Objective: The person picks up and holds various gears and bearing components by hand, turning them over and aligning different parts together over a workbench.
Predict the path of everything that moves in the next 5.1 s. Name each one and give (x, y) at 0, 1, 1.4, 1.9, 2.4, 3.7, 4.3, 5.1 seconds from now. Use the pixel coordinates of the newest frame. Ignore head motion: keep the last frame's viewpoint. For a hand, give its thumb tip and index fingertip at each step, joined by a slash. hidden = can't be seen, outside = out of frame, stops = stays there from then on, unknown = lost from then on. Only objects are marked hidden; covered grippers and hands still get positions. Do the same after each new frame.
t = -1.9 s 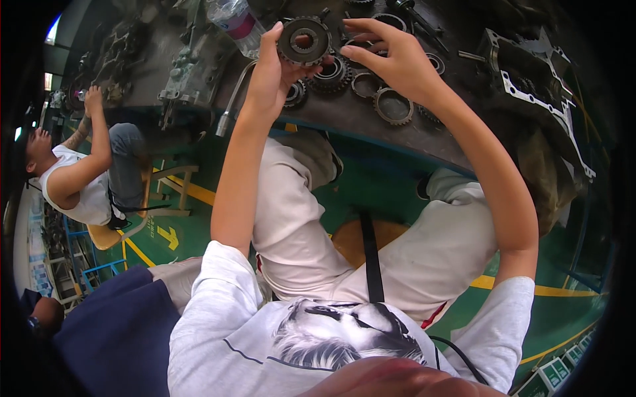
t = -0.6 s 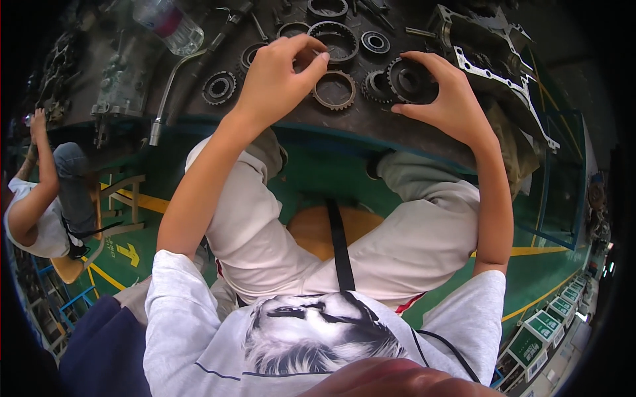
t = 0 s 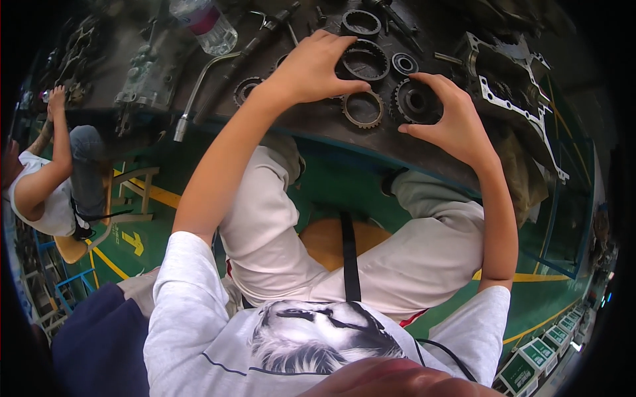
toothed synchronizer hub gear: (416, 101) (398, 57) (380, 54) stops
left hand: (361, 85)/(353, 36) (365, 74)/(357, 26) (322, 36)/(326, 16) (309, 27)/(312, 16) (310, 28)/(310, 19) (309, 29)/(305, 20) stops
right hand: (411, 125)/(415, 76) (381, 79)/(395, 38) (368, 73)/(385, 37) (365, 74)/(385, 35) (369, 74)/(380, 32) (364, 69)/(387, 34) (374, 75)/(383, 38) (378, 75)/(380, 34)

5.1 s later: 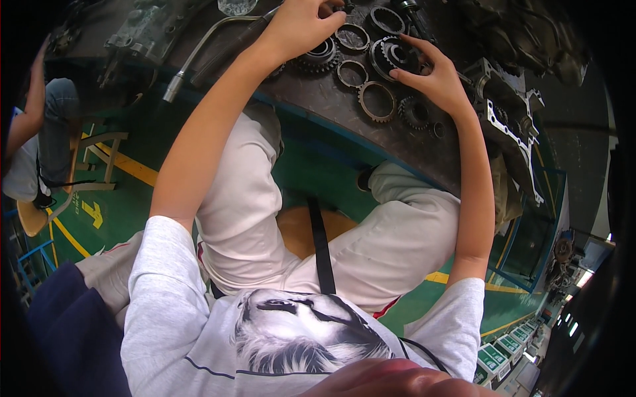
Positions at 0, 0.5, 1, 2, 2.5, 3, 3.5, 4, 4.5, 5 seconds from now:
toothed synchronizer hub gear: (399, 56) (400, 55) (400, 56) (395, 53) (394, 55) (397, 40) (426, 47) (391, 53) (398, 55) (396, 56)
left hand: (342, 14)/(338, 7) (343, 15)/(338, 7) (345, 17)/(341, 7) (380, 50)/(380, 24) (395, 75)/(404, 30) (402, 55)/(403, 23) (399, 23)/(402, 31) (376, 33)/(378, 27) (379, 40)/(381, 31) (382, 43)/(385, 36)
right hand: (394, 75)/(403, 37) (396, 76)/(398, 35) (398, 77)/(399, 37) (390, 61)/(397, 37) (406, 48)/(404, 42) (416, 44)/(412, 40) (410, 57)/(433, 22) (386, 73)/(395, 37) (391, 75)/(401, 41) (394, 73)/(400, 41)

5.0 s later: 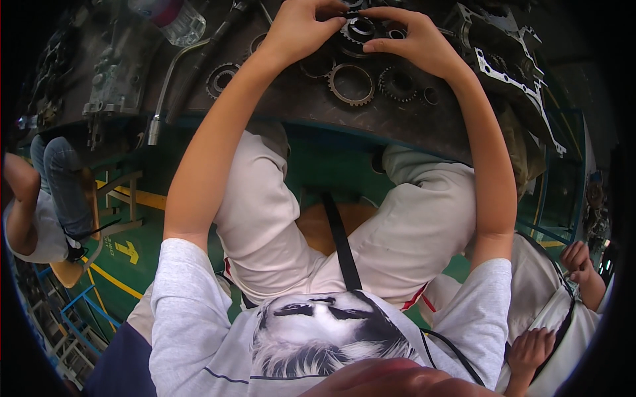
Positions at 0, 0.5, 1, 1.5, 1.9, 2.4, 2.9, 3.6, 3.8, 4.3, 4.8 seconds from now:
toothed synchronizer hub gear: (362, 29) (361, 28) (361, 27) (364, 28) (360, 28) (361, 30) (364, 26) outside outside outside (363, 5)
large internally splined sleeve ring: (362, 41) (362, 41) (362, 41) (362, 41) (362, 41) (362, 41) (362, 41) (358, 36) (361, 33) outside (373, 6)
left hand: (341, 20)/(344, 12) (341, 19)/(344, 11) (338, 18)/(344, 8) (341, 15)/(346, 8) (322, 16)/(337, 7) (314, 21)/(331, 8) (324, 22)/(338, 6) (343, 10)/outside outside outside outside
right hand: (365, 47)/(361, 12) (366, 47)/(363, 14) (366, 47)/(367, 15) (364, 49)/(357, 7) (361, 51)/(361, 8) (364, 50)/(360, 9) (366, 51)/(370, 5) (354, 60)/(365, 12) (354, 50)/(369, 4) (345, 31)/outside (348, 44)/outside

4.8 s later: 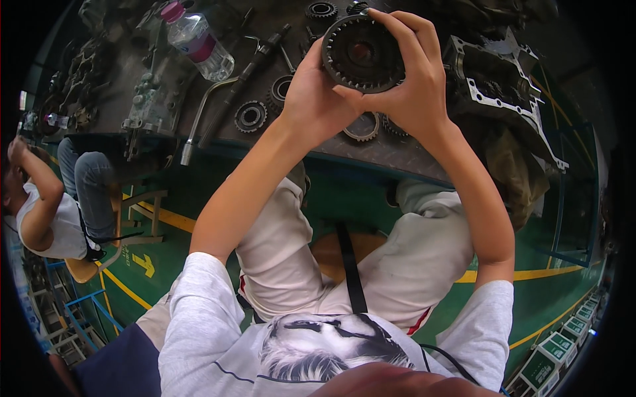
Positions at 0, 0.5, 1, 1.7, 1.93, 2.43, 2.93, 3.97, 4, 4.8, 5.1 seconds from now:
toothed synchronizer hub gear: (362, 51) (363, 59) (368, 61) (355, 56) (359, 56) (325, 50) (353, 65) (355, 68) stops
large internally splined sleeve ring: (364, 54) (364, 59) (370, 59) (351, 59) (358, 60) (383, 60) (358, 65) (357, 66) (356, 66) (353, 71) (354, 73)
left hand: (326, 36)/(363, 30) (322, 40)/(365, 35) (322, 41)/(369, 35) (315, 42)/(355, 36) (320, 39)/(364, 33) (290, 27)/(333, 28) (321, 44)/(361, 40) stops
right hand: (349, 87)/(380, 11) (344, 91)/(380, 14) (346, 93)/(385, 12) (335, 104)/(371, 14) (340, 101)/(369, 8) (372, 91)/(397, 14) (356, 92)/(356, 19) (344, 93)/(351, 19) (345, 93)/(349, 19) (341, 107)/(349, 21) (349, 107)/(351, 26)

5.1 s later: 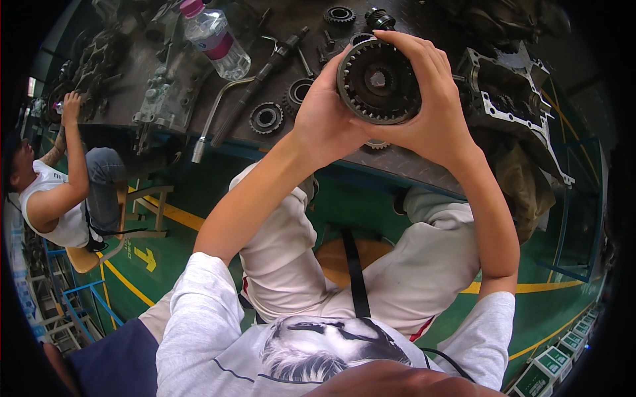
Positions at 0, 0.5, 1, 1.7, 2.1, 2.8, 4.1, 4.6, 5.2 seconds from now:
toothed synchronizer hub gear: (377, 79) (378, 79) (377, 80) (376, 81) (378, 84) (277, 48) (304, 53) (363, 76) (369, 82)
smaller dark splined sleeve ring: (361, 43) (361, 43) (361, 43) (361, 43) (361, 43) (361, 43) (360, 19) (317, 76) (376, 75)
left hand: (342, 50)/(383, 49) (342, 51)/(384, 47) (337, 46)/(383, 50) (337, 47)/(380, 50) (339, 50)/(383, 53) (246, 41)/(289, 22) (273, 40)/(316, 31) (336, 54)/(375, 54) (326, 53)/(371, 53)
right hand: (370, 115)/(379, 35) (365, 114)/(385, 35) (368, 115)/(382, 33) (365, 115)/(385, 35) (369, 117)/(383, 35) (374, 105)/(396, 61) (370, 15)/(374, 16) (363, 101)/(380, 34) (355, 108)/(374, 37)

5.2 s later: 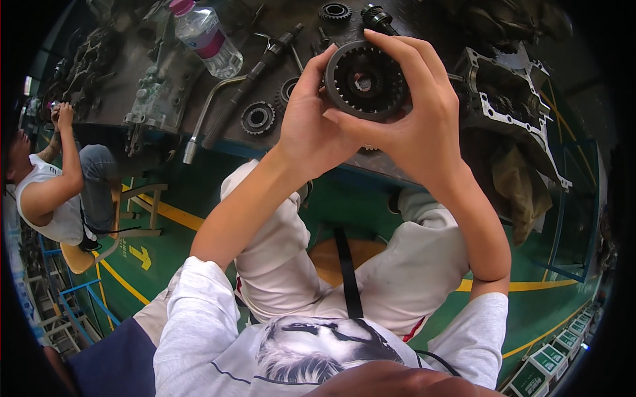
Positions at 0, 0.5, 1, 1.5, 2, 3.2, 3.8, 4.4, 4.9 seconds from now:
toothed synchronizer hub gear: (363, 82) (273, 56) (257, 59) (252, 59) (240, 56) (204, 62) (199, 68) (204, 63) (208, 65)
smaller dark splined sleeve ring: (366, 81) (422, 49) (386, 78) (382, 77) (328, 90) (254, 122) (251, 116) (249, 113) (324, 31)
left hand: (319, 51)/(365, 52) (248, 38)/(279, 39) (225, 46)/(258, 38) (222, 47)/(255, 39) (207, 48)/(240, 37) (166, 63)/(198, 45) (160, 66)/(189, 48) (173, 63)/(203, 43) (176, 67)/(200, 42)
right hand: (348, 109)/(369, 36) (399, 59)/(425, 32) (371, 91)/(391, 55) (368, 92)/(387, 55) (319, 115)/(327, 61) (260, 144)/(244, 98) (251, 139)/(249, 94) (248, 142)/(251, 102) (304, 51)/(327, 20)

